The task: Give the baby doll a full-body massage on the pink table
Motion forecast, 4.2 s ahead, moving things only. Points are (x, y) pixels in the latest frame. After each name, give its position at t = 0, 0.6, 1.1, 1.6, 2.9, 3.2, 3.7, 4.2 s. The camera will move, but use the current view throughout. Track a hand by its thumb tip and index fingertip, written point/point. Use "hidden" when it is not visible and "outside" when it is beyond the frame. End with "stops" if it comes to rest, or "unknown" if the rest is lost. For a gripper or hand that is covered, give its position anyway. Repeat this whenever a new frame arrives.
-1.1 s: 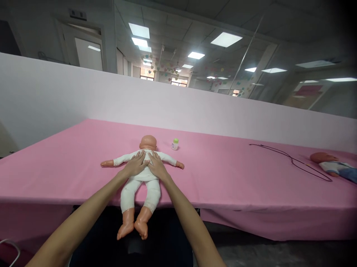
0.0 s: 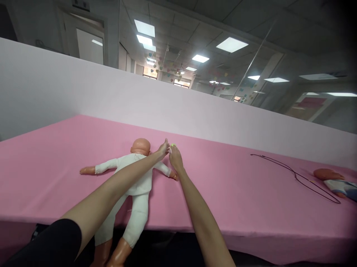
right hand: (169, 150)/(168, 145) (141, 147)/(149, 136) (146, 155)/(143, 156) (142, 161)/(142, 164) (137, 173)/(136, 175) (139, 175)/(136, 178) (138, 184)/(135, 184) (138, 181)/(136, 186)

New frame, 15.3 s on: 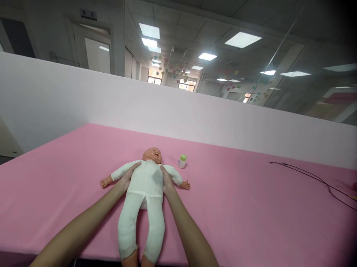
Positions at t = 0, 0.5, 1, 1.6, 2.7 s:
right hand: (159, 164)/(156, 167) (157, 172)/(157, 178) (156, 184)/(158, 182) (153, 187)/(153, 179) (163, 153)/(165, 143)

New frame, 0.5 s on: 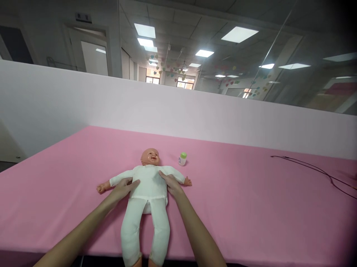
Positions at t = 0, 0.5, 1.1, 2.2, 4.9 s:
baby doll in white outfit: (149, 185) (150, 178) stops
right hand: (159, 171)/(159, 176) (158, 182)/(160, 180) (155, 185)/(155, 177) (163, 152)/(165, 142) (158, 148)/(156, 150)

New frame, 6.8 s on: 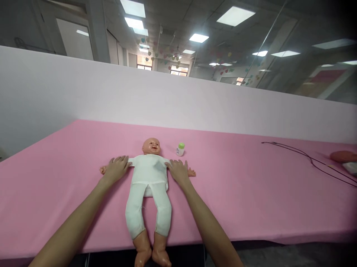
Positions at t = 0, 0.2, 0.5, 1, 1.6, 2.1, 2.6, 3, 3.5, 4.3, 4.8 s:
left hand: (130, 162)/(129, 163) (122, 163)/(119, 163) (119, 170)/(117, 164) (119, 151)/(118, 152) (142, 171)/(145, 167) (125, 153)/(126, 157) (136, 162)/(138, 159) (134, 160)/(134, 157) (125, 155)/(125, 157) (127, 156)/(128, 155) (141, 167)/(143, 162)
right hand: (166, 163)/(169, 164) (178, 162)/(181, 164) (185, 164)/(190, 171) (181, 164)/(185, 166) (160, 174)/(157, 171) (178, 156)/(178, 158) (165, 165)/(165, 159) (168, 163)/(168, 157) (176, 157)/(175, 157) (176, 157)/(173, 156) (162, 175)/(160, 166)

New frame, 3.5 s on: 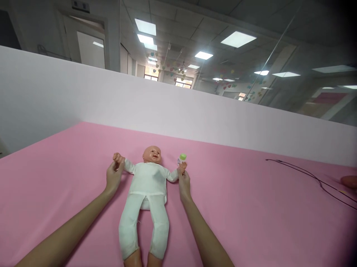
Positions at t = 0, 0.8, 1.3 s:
left hand: (124, 161)/(125, 164) (127, 162)/(127, 162) (140, 176)/(143, 170)
right hand: (177, 168)/(175, 168) (177, 168)/(174, 167) (161, 187)/(159, 177)

